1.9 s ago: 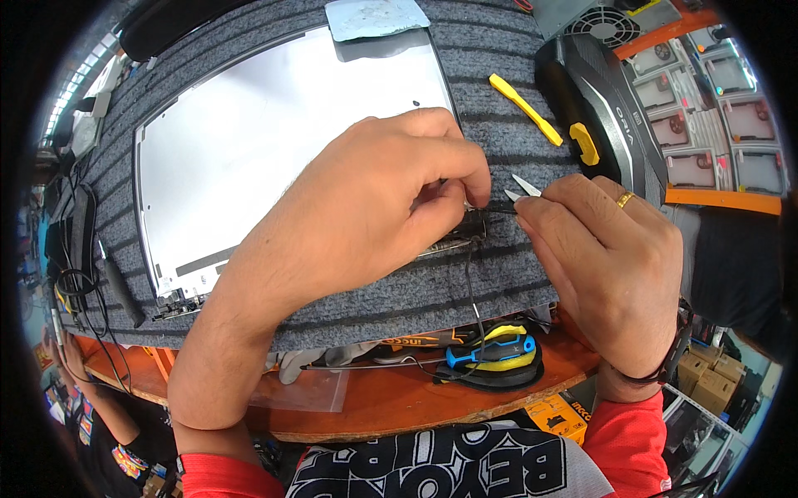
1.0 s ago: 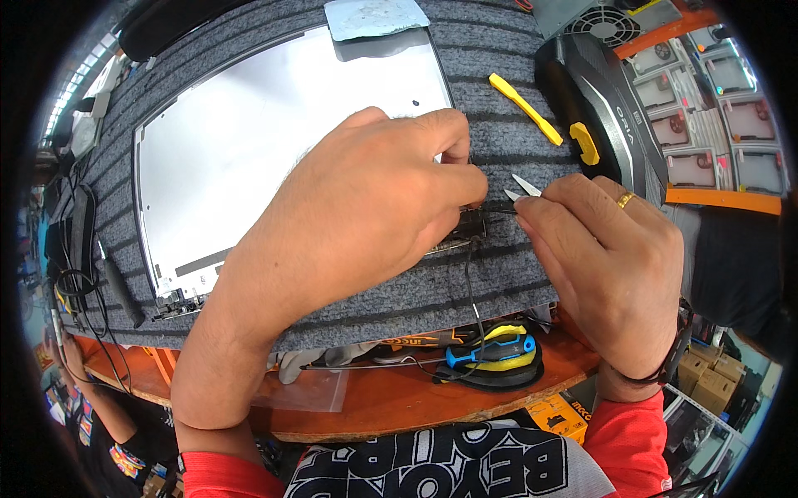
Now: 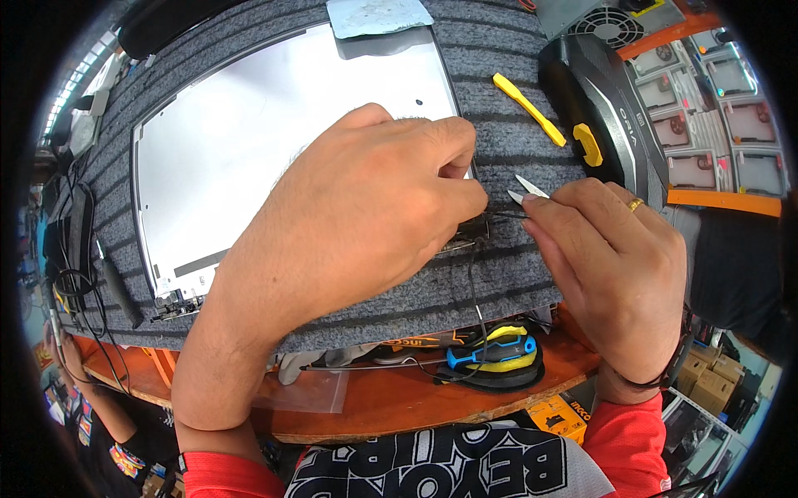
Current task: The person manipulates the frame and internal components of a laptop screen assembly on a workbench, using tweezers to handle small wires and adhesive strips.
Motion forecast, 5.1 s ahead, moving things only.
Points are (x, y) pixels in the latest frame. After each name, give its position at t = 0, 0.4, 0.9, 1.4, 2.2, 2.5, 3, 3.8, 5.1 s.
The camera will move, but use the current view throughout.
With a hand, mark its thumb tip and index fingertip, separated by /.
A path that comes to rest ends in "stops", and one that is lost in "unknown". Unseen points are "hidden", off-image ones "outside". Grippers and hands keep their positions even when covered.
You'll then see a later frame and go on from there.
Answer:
black tweezers: (509, 214) (511, 217) (601, 150) (609, 226) (579, 246) (579, 245) (565, 243) stops
left hand: (432, 222)/(450, 212) (430, 222)/(450, 210) (430, 222)/(450, 211) (440, 204)/(457, 195) (442, 201)/(457, 188) (440, 200)/(458, 189) (446, 192)/(461, 185) (464, 144)/(473, 109) (471, 37)/(462, 30)
right hand: (549, 234)/(549, 213) (553, 233)/(551, 212) (610, 191)/(603, 156) (585, 232)/(602, 200) (565, 244)/(554, 233) (565, 245)/(553, 234) (567, 250)/(555, 240) (573, 255)/(556, 247) (574, 253)/(554, 245)

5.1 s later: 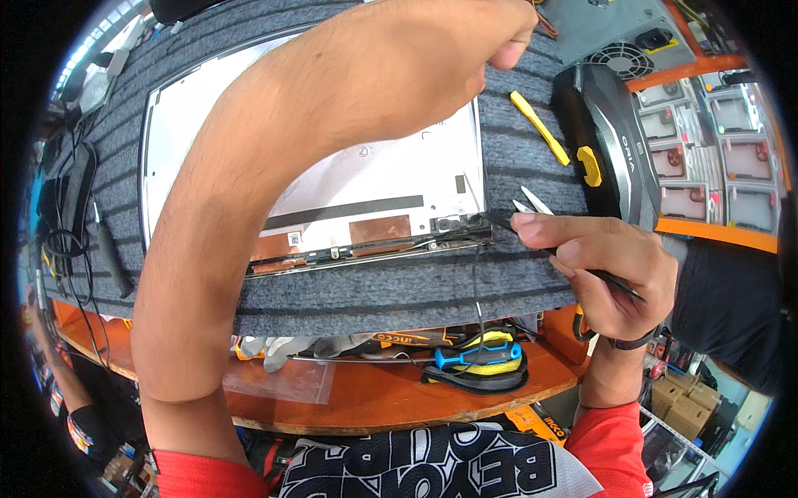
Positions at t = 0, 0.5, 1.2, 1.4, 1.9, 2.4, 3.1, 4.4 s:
left hand: (506, 59)/(498, 50) (492, 52)/(487, 43) (476, 50)/(474, 40) (471, 56)/(471, 41) (486, 63)/(489, 48) (462, 68)/(457, 21) (458, 81)/(421, 13) (456, 80)/(423, 15)
right hand: (569, 262)/(554, 251) (559, 261)/(554, 249) (554, 261)/(555, 252) (554, 261)/(555, 252) (546, 263)/(554, 253) (550, 263)/(555, 253) (554, 257)/(551, 247) (547, 254)/(550, 242)

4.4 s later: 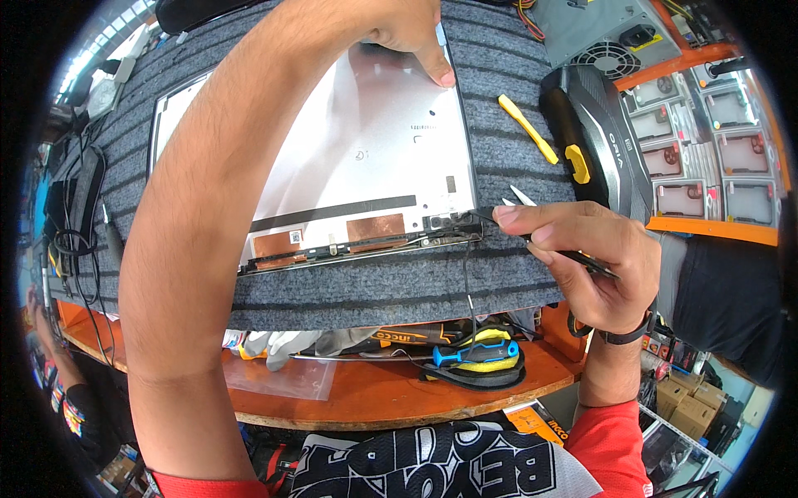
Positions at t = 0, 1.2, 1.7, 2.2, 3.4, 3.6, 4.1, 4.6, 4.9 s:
black tweezers: (555, 249) (556, 251) (556, 251) (556, 250) (554, 230) (552, 206) (561, 205) (562, 207) (552, 170)
left hand: (447, 86)/(415, 24) (447, 86)/(423, 52) (450, 80)/(427, 45) (445, 79)/(425, 45) (442, 85)/(427, 46) (441, 84)/(425, 43) (442, 85)/(426, 43) (444, 86)/(430, 42) (428, 72)/(427, 35)
right hand: (536, 249)/(536, 236) (535, 248)/(534, 236) (533, 248)/(533, 236) (531, 250)/(531, 235) (527, 233)/(534, 212) (521, 215)/(533, 187) (535, 211)/(547, 180) (543, 211)/(552, 176) (546, 186)/(549, 159)

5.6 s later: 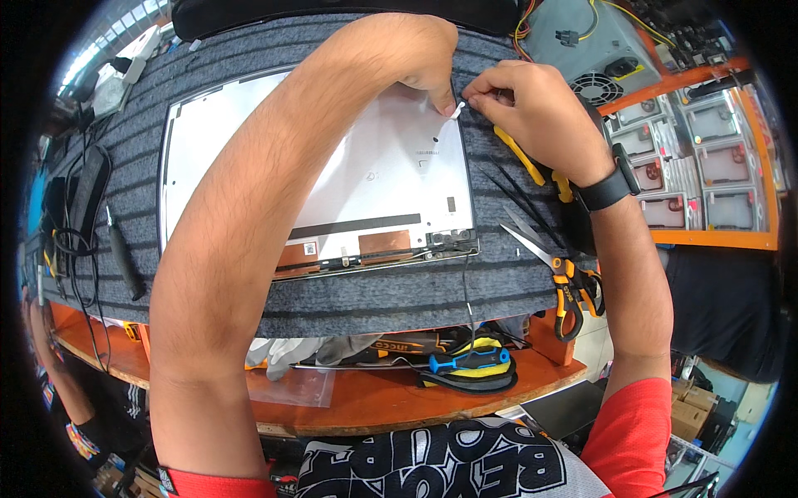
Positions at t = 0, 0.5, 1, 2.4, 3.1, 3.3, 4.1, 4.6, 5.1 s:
thin white adhesive backing strip: (458, 111) (458, 111) (451, 117) (465, 195) stops
left hand: (435, 112)/(429, 62) (439, 113)/(432, 64) (417, 106)/(411, 50) (443, 110)/(423, 75) (443, 109)/(424, 73) (443, 109)/(424, 74) (441, 105)/(440, 76) (451, 86)/(450, 68) (450, 94)/(463, 72)
right hand: (478, 98)/(478, 92) (475, 100)/(478, 97) (479, 130)/(480, 117) (493, 239)/(490, 224) (491, 239)/(486, 223) (487, 236)/(486, 226) (488, 239)/(483, 219) stops

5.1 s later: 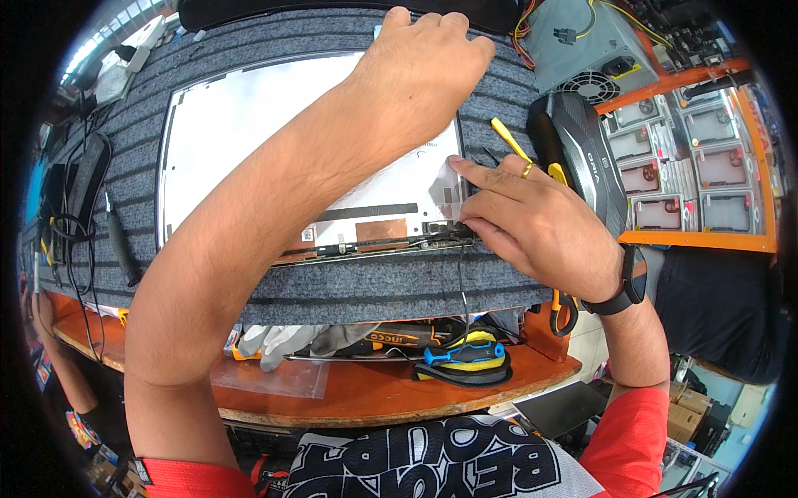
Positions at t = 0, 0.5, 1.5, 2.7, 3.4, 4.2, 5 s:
thin white adhesive backing strip: (461, 189) (460, 189) (459, 189) (454, 155) (456, 157) (453, 150) (460, 168)
left hand: (448, 88)/(462, 67) (444, 91)/(460, 74) (416, 124)/(444, 114) (423, 155)/(441, 144) (442, 155)/(442, 147) (453, 135)/(442, 126) (451, 132)/(441, 124)

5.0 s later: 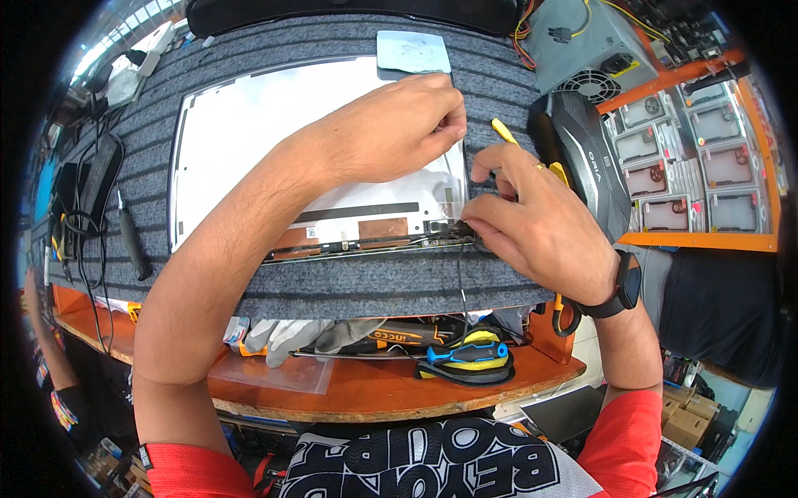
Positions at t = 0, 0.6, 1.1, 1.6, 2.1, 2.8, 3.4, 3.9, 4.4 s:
thin white adhesive backing strip: (463, 168) (466, 181) (467, 185) (507, 149) (541, 150) hidden hidden hidden hidden
left hand: (454, 133)/(445, 126) (458, 152)/(447, 145) (458, 156)/(448, 147) (504, 118)/(495, 139) (545, 91)/(527, 122) unknown
right hand: (482, 229)/(481, 215) (494, 223)/(481, 211) (485, 217)/(488, 204) (515, 199)/(514, 177) (551, 224)/(568, 190) (600, 362)/(721, 441) unknown

